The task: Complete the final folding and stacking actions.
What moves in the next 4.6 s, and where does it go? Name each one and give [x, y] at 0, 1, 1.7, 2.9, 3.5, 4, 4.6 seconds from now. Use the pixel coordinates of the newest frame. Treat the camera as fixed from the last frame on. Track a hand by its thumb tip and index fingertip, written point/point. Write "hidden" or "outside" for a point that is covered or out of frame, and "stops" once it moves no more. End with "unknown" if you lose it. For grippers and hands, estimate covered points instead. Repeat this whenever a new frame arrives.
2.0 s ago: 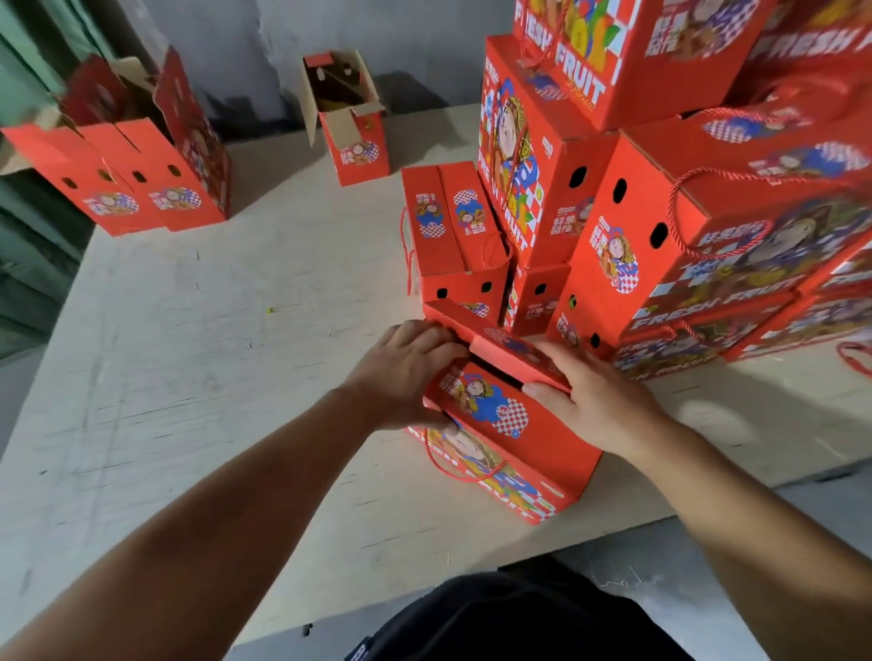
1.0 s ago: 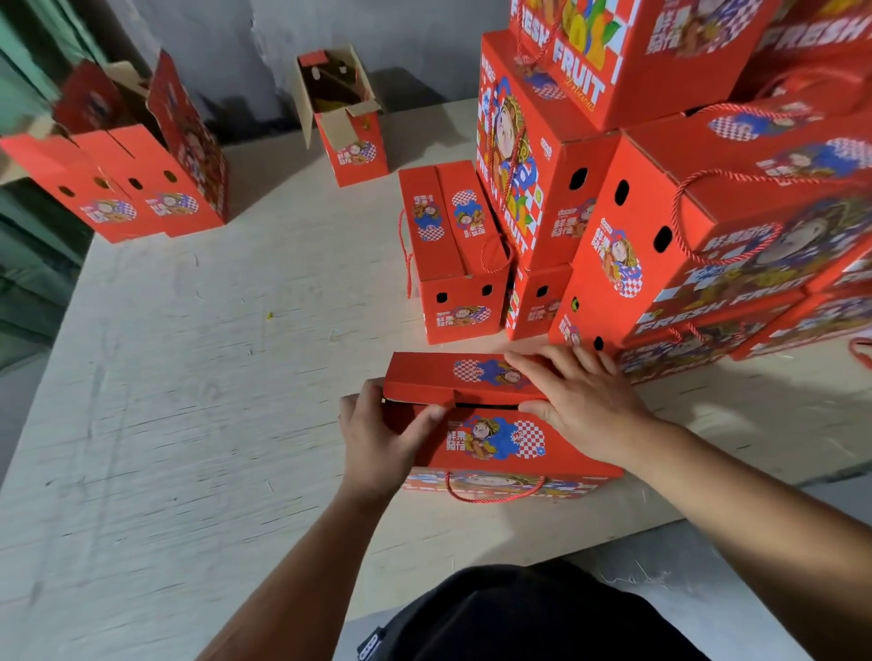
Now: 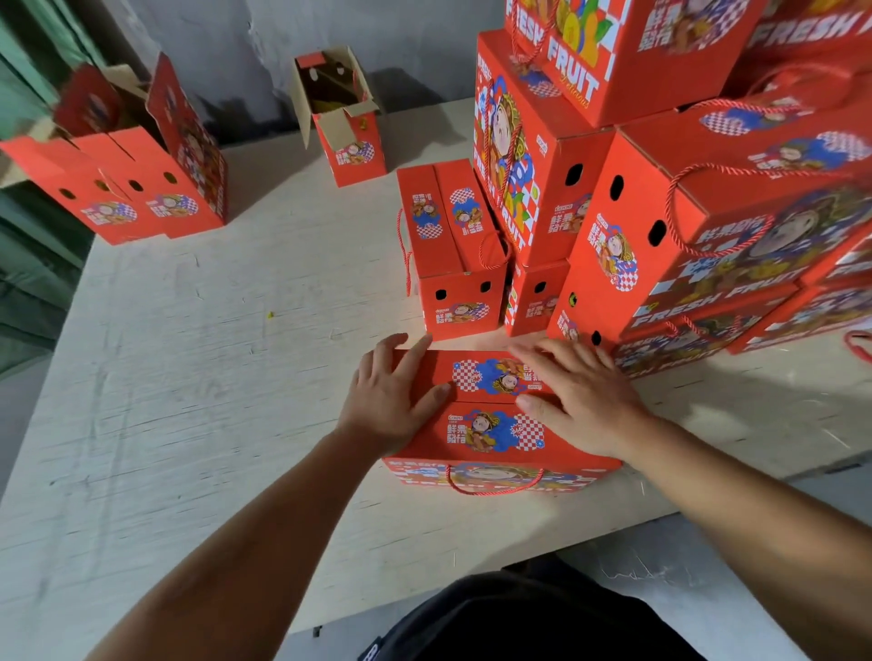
red fruit gift box: [499, 421] [497, 421] [491, 433] [468, 390] [404, 347] [444, 128] [446, 152]
left hand: [450, 382]/[422, 331] [419, 447]/[472, 485] [442, 343]/[486, 349] [454, 430]/[411, 414] [409, 390]/[372, 342] [440, 126]/[412, 88] [424, 130]/[434, 127]
right hand: [522, 392]/[515, 339] [493, 362]/[498, 354] [451, 359]/[462, 390] [494, 351]/[510, 327] [436, 340]/[433, 285] [491, 114]/[495, 66] [444, 245]/[482, 139]

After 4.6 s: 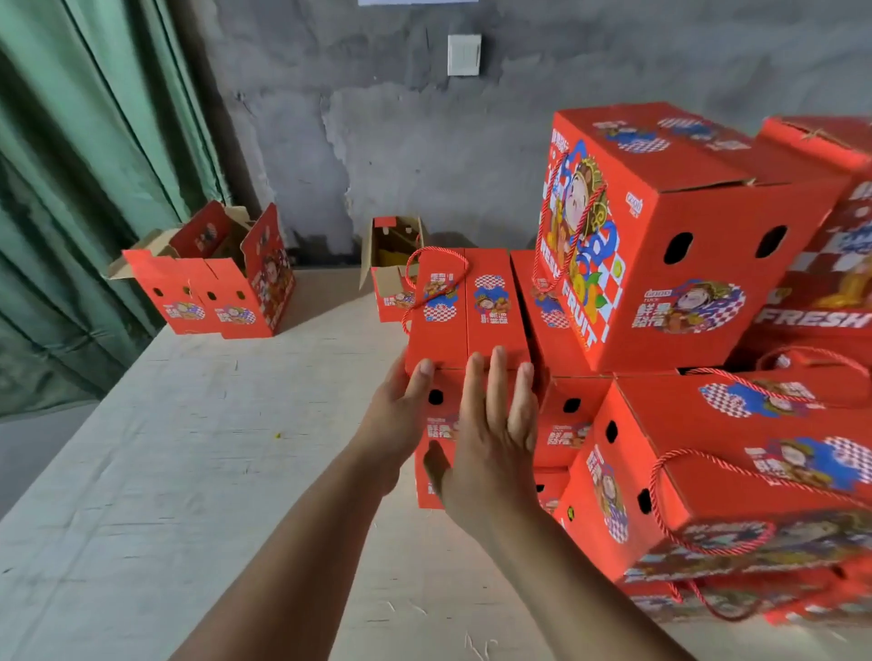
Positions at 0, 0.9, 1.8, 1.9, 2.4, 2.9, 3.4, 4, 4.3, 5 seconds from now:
red fruit gift box: [248, 277] [248, 277] [244, 275] [244, 276] [244, 277] [249, 299] [299, 442] outside outside [390, 651]
left hand: [427, 350]/[440, 342] [159, 449]/[159, 423] [199, 293]/[209, 286] [204, 297]/[215, 287] [200, 283]/[215, 267] [228, 312]/[232, 307] [227, 527]/[236, 517] outside [197, 580]/[234, 574] [303, 629]/[234, 558]
right hand: [429, 448]/[481, 363] [317, 455]/[322, 429] [329, 455]/[324, 428] [333, 454]/[325, 428] [337, 453]/[330, 429] [323, 463]/[327, 433] [245, 541]/[311, 499] outside/[552, 619] outside/[458, 648] [430, 659]/[505, 555]

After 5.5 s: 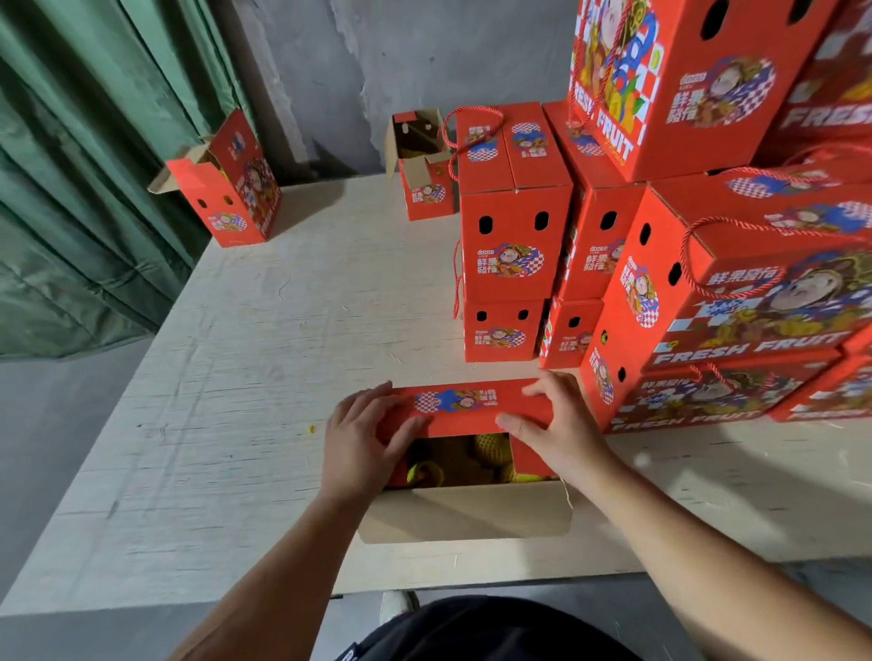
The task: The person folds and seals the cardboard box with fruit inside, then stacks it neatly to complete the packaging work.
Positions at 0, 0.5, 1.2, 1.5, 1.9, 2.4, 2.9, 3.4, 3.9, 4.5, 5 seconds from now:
red fruit gift box: [463, 457] [462, 456] [467, 469] [462, 470] [459, 467] [453, 455] [446, 456] [453, 451] [458, 453] [452, 454] [439, 456]
left hand: [421, 417]/[405, 398] [430, 426]/[412, 377] [418, 428]/[392, 381] [396, 426]/[398, 383] [387, 396]/[402, 383] [388, 391]/[401, 384] [351, 394]/[369, 394] [445, 492]/[412, 419] [448, 501]/[404, 436] [419, 483]/[394, 402] [426, 393]/[373, 382]
right hand: [502, 413]/[524, 393] [501, 420]/[497, 368] [546, 470]/[569, 418] [591, 501]/[545, 448] [538, 480]/[509, 456] [539, 518]/[521, 463] [484, 485]/[517, 404] [484, 475]/[504, 408] [483, 490]/[509, 424] [474, 470]/[495, 402] [472, 459]/[475, 393]

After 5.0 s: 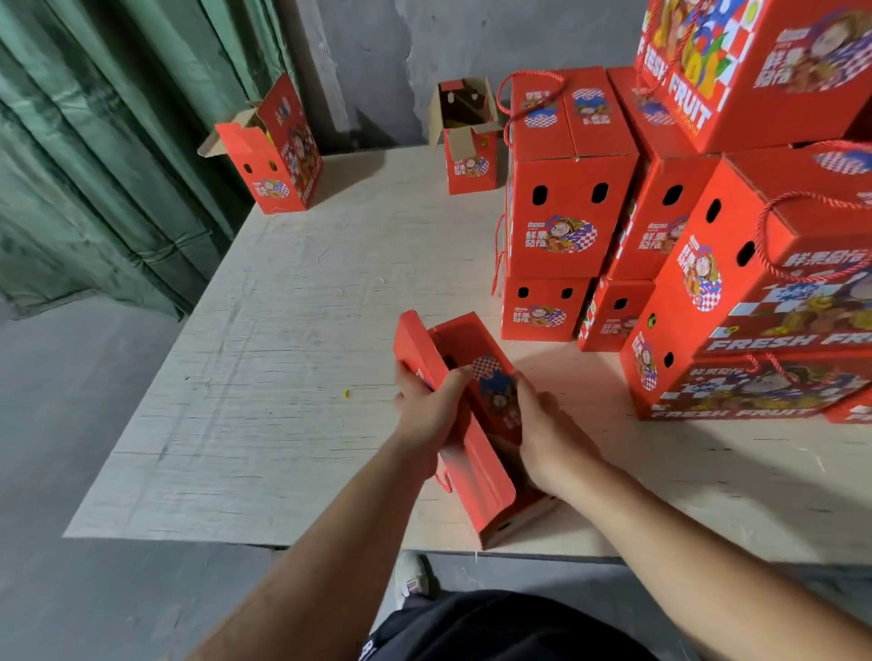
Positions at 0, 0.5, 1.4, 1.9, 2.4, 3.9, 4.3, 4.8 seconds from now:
red fruit gift box: [477, 425] [494, 418] [496, 428] [487, 421] [482, 418] [456, 408] [442, 412] [448, 419]
left hand: [470, 362]/[415, 349] [462, 355]/[401, 325] [443, 406]/[416, 390] [450, 384]/[444, 344] [453, 376]/[456, 337] [419, 349]/[412, 353] [418, 349]/[406, 366] [361, 347]/[337, 321]
right hand: [509, 431]/[516, 366] [531, 382]/[517, 354] [529, 400]/[531, 355] [518, 398]/[529, 351] [523, 404]/[539, 364] [458, 395]/[477, 390] [476, 398]/[462, 367] [547, 381]/[571, 332]

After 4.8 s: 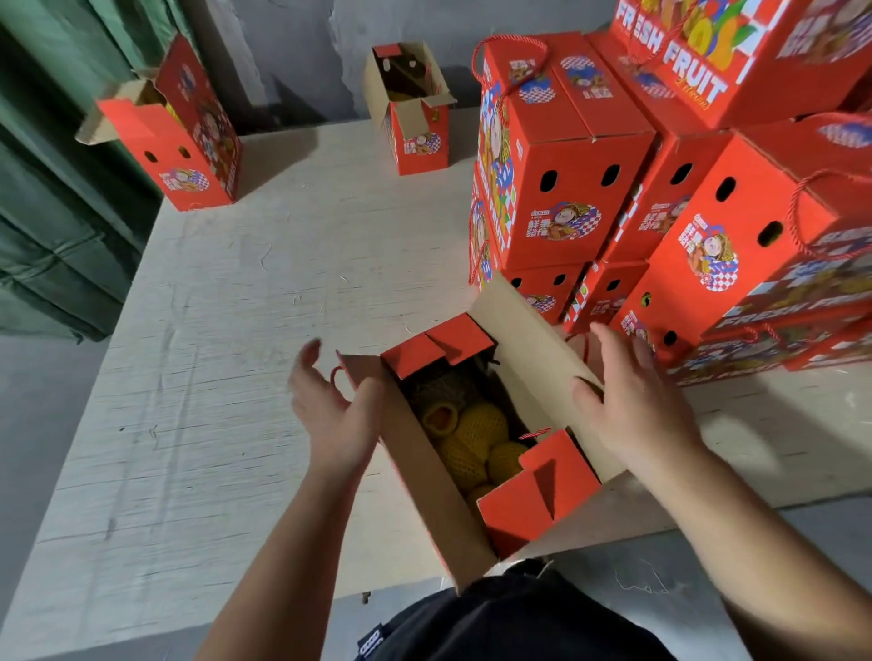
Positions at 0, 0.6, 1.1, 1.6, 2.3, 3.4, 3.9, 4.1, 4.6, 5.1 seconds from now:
red fruit gift box: [484, 443] [496, 433] [497, 427] [504, 425] [493, 437] [487, 437] [490, 431] [474, 437] [474, 438] [483, 463]
left hand: [371, 378]/[329, 347] [443, 350]/[410, 355] [433, 378]/[402, 337] [450, 413]/[438, 387] [429, 376]/[408, 389] [470, 388]/[432, 320] [438, 376]/[392, 350] [468, 360]/[411, 309] [443, 392]/[422, 421] [511, 334]/[500, 357]
right hand: [577, 384]/[597, 329] [541, 478]/[550, 404] [582, 423]/[580, 406] [597, 362]/[629, 337] [545, 429]/[532, 375] [534, 429]/[539, 376] [514, 388]/[564, 425] [486, 420]/[486, 439] [519, 407]/[524, 405] [465, 360]/[446, 377]

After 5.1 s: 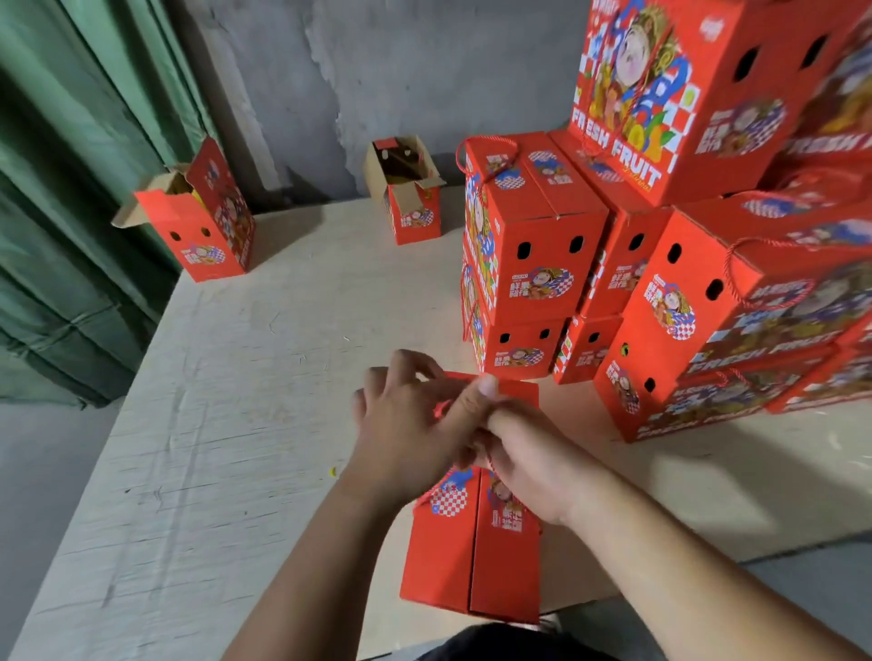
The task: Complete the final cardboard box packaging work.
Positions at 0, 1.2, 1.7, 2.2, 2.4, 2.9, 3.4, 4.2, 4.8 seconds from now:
red fruit gift box: [474, 497] [504, 253] [563, 71] [592, 63] [599, 64] [575, 152] [575, 152] hidden hidden
red fruit gift box: [406, 189] [406, 189] [406, 189] [406, 189] [406, 189] [406, 189] [406, 189] [406, 182] [386, 222]
left hand: [491, 380]/[487, 402] [428, 294]/[498, 294] [488, 109]/[490, 132] [577, 140]/[533, 85] [562, 147]/[546, 128] [358, 257]/[367, 246] [357, 314]/[361, 305] [410, 202]/[409, 185] [372, 246]/[379, 249]
right hand: [456, 405]/[440, 421] outside/[394, 25] [529, 92]/outside [557, 99]/outside [539, 99]/outside [374, 252]/[367, 216] [403, 300]/[410, 284] [418, 332]/[425, 318] [418, 329]/[425, 317]

